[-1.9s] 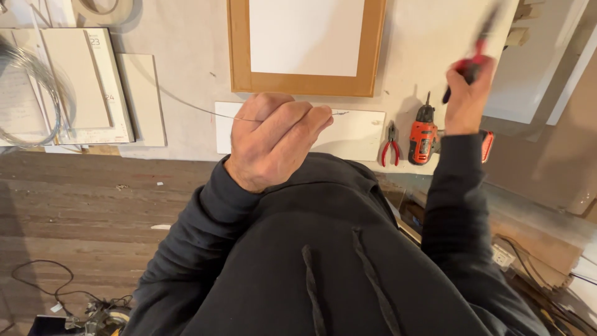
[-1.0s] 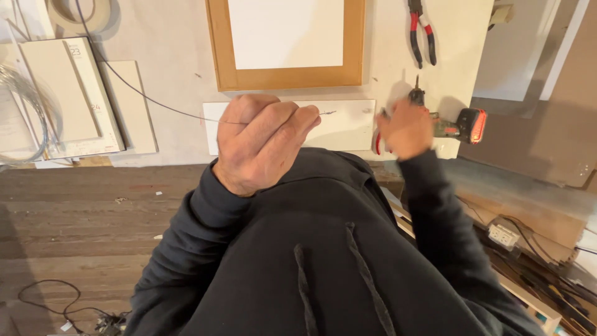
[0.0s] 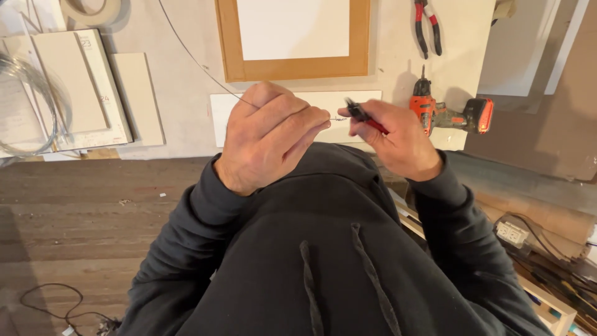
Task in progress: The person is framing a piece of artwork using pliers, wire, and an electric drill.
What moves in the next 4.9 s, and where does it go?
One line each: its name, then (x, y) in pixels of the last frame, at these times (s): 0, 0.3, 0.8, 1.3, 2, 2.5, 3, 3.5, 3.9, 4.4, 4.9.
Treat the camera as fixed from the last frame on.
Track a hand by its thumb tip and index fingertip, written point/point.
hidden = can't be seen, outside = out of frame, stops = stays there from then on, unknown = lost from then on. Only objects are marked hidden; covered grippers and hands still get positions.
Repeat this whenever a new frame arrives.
large pliers with red and black handles: (424, 15) (424, 15) (424, 15) (424, 15) (424, 15) (424, 15) (424, 15) (424, 15) (421, 14) (455, 16) (354, 84)
small red-handled pliers: (362, 115) (363, 111) (358, 90) (350, 96) (359, 113) (387, 102) (386, 98) (386, 98) (386, 98) (386, 98) hidden
length of hanging wire: (233, 94) (229, 96) (246, 88) (269, 84) (326, 124) (225, 98) (242, 100) (243, 109) (205, 110) (199, 103) (194, 89)
left hand: (326, 124)/(322, 111) (323, 125)/(317, 114) (316, 121)/(323, 110) (307, 122)/(318, 105) (317, 123)/(320, 112) (312, 121)/(325, 108) (314, 118)/(327, 103) (309, 104)/(315, 90) (303, 86)/(310, 71) (303, 92)/(310, 77) (312, 103)/(318, 91)
right hand: (355, 125)/(355, 120) (349, 121)/(359, 119) (343, 117)/(352, 118) (337, 119)/(340, 119) (340, 127)/(349, 124) (384, 114)/(389, 106) (351, 111)/(357, 102) (398, 41)/(411, 25) (415, 44)/(438, 27) (438, 29)/(417, 37) (350, 81)/(354, 44)

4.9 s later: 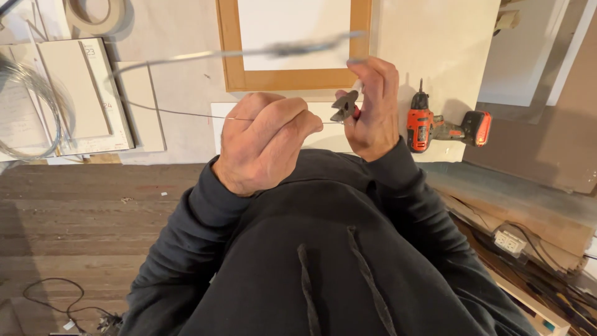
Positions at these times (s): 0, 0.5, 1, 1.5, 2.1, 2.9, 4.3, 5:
large pliers with red and black handles: (349, 105) (344, 112) (344, 112) (343, 110) (342, 109) (336, 115) (339, 116) (400, 130)
length of hanging wire: (191, 114) (207, 104) (212, 94) (211, 95) (211, 100) (209, 97) (207, 118) (183, 139)
left hand: (306, 126)/(312, 117) (307, 128)/(309, 123) (310, 126)/(308, 119) (308, 124)/(306, 119) (305, 123)/(307, 116) (308, 128)/(303, 121) (304, 124)/(306, 120) (289, 133)/(299, 112)
right hand: (347, 98)/(351, 65) (339, 92)/(348, 66) (338, 93)/(344, 70) (340, 91)/(345, 76) (338, 94)/(345, 80) (332, 96)/(339, 84) (338, 96)/(345, 90) (342, 127)/(347, 112)

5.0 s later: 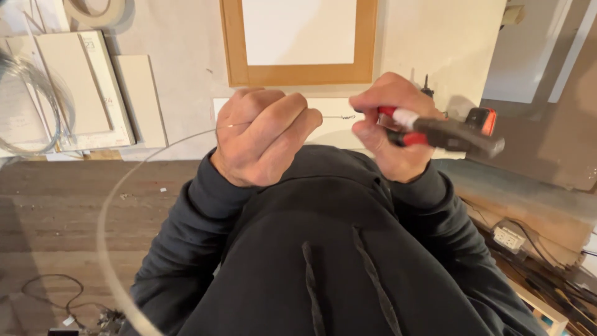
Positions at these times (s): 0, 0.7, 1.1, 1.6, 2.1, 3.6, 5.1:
large pliers with red and black handles: (424, 129) (400, 148) (362, 95) (347, 129) (347, 127) (345, 115) (381, 84)
length of hanging wire: (191, 136) (187, 125) (200, 106) (220, 87) (220, 92) (205, 100) (212, 191)
left hand: (299, 130)/(311, 109) (333, 113)/(324, 107) (317, 112)/(316, 107) (315, 126)/(319, 112) (324, 128)/(319, 112) (325, 120)/(314, 110) (306, 127)/(310, 103)
right hand: (352, 124)/(357, 109) (339, 114)/(355, 106) (339, 100)/(334, 89) (325, 144)/(309, 116) (318, 137)/(312, 120) (344, 104)/(346, 91) (344, 108)/(338, 112)

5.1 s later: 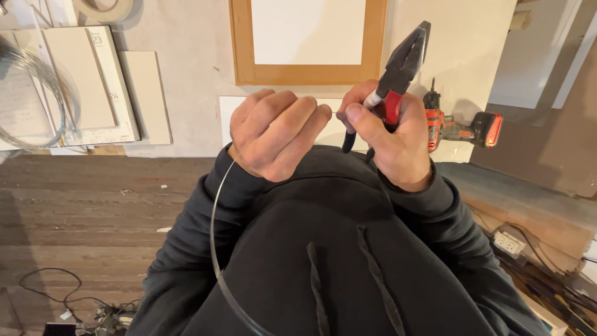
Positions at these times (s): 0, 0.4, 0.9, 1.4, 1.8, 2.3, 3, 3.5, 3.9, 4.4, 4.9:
large pliers with red and black handles: (392, 86) (395, 83) (452, 39) (447, 37) (414, 26) (385, 39) (380, 48) (385, 57) (386, 45) (437, 36) (439, 43)
length of hanging wire: (219, 189) (210, 184) (271, 83) (345, 43) (295, 120) (269, 165) (262, 170) (265, 174) (279, 169) (288, 158) (302, 131)
left hand: (315, 127)/(321, 103) (317, 111)/(321, 91) (142, 21)/(140, 9) (331, 49)/(327, 48) (354, 30)/(365, 48) (340, 42)/(351, 56) (336, 48)/(344, 63) (345, 57)/(353, 71) (341, 48)/(347, 65) (346, 43)/(352, 57) (354, 40)/(355, 46)
right hand: (354, 108)/(347, 113) (352, 102)/(349, 105) (398, 49)/(400, 56) (402, 39)/(390, 33) (398, 20)/outside (385, 23)/outside (376, 28)/(376, 1) (379, 41)/(385, 38) (392, 36)/(393, 7) (422, 39)/(436, 24) (366, 35)/(379, 38)

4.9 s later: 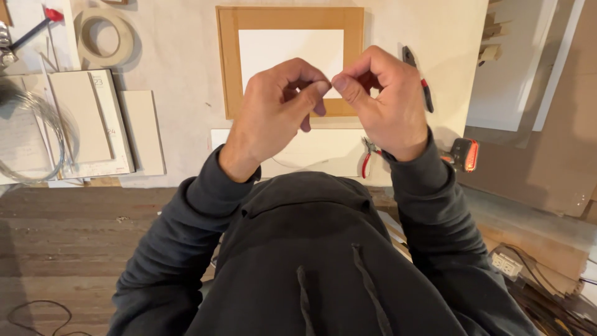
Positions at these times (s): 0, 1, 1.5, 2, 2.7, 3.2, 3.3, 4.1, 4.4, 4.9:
length of hanging wire: (280, 163) (307, 147) (298, 124) (318, 133) (340, 107) (286, 89) (289, 88) (327, 95) (297, 130) (309, 135)
orange cordless drill: (450, 155) (450, 155) (450, 155) (450, 155) (450, 155) (450, 155) (450, 155) (450, 155) (450, 155) (412, 148)
small screw: (208, 105) (208, 105) (208, 105) (208, 105) (193, 102) (222, 108) (225, 110) (273, 126) (287, 132) hidden
left hand: (322, 84)/(324, 88) (238, 136)/(240, 134) (228, 103)/(233, 96) (190, 115)/(192, 104) (207, 108)/(201, 105) (228, 110)/(230, 106) (232, 110)/(235, 107) (268, 125)/(275, 124) (281, 130)/(287, 129) (290, 135)/(288, 132)
right hand: (333, 80)/(346, 81) (387, 103)/(382, 105) (352, 82)/(351, 80) (354, 82)/(355, 80) (267, 134)/(276, 130) (261, 127)/(257, 124) (266, 124)/(260, 120) (305, 125)/(298, 122) (313, 130)/(305, 125) (427, 155)/(423, 134)

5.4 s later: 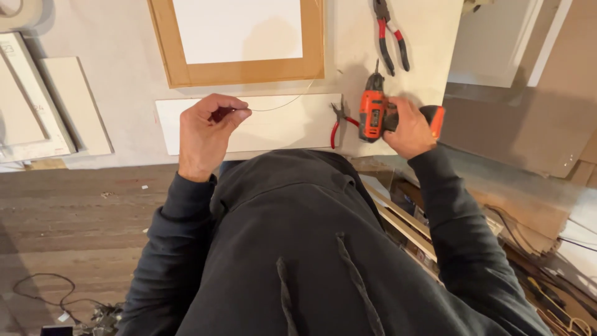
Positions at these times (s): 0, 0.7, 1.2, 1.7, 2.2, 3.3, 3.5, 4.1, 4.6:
length of hanging wire: (289, 103) (265, 85) (250, 81) (200, 70) (164, 88) (215, 78) (214, 77) (227, 69) (231, 64)
orange cordless drill: (373, 111) (349, 117) (278, 132) (221, 117) (207, 121) (179, 114) (182, 114) (172, 107) (168, 105)
small screw: hidden hidden (179, 87) (128, 76) (116, 78) (172, 74) (174, 74) (173, 71) (172, 69)
left hand: (244, 111)/(242, 107) (215, 100)/(211, 93) (177, 89)/(163, 69) (132, 81)/(105, 47) (122, 81)/(106, 60) (172, 76)/(147, 40) (174, 77)/(148, 41) (173, 76)/(153, 40) (171, 74)/(154, 41)
right hand: (388, 130)/(390, 98) (355, 142)/(363, 109) (253, 154)/(252, 132) (194, 136)/(196, 130) (182, 140)/(187, 122) (175, 121)/(175, 102) (176, 119)/(177, 100) (165, 115)/(169, 91) (159, 111)/(166, 90)

